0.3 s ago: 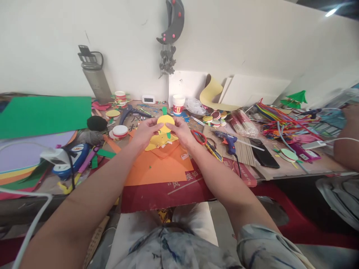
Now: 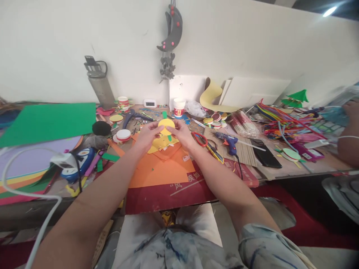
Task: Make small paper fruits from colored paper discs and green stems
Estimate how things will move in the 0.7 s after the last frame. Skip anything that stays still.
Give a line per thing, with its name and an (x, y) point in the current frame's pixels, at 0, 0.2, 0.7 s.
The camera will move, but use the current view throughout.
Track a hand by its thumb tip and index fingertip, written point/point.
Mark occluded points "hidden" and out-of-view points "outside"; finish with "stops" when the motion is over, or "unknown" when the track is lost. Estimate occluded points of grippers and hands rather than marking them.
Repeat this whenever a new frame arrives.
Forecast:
left hand: (168, 127)/(162, 127) (163, 122)/(157, 124) (163, 121)/(158, 122)
right hand: (165, 126)/(170, 124) (171, 120)/(176, 117) (252, 142)/(255, 140)

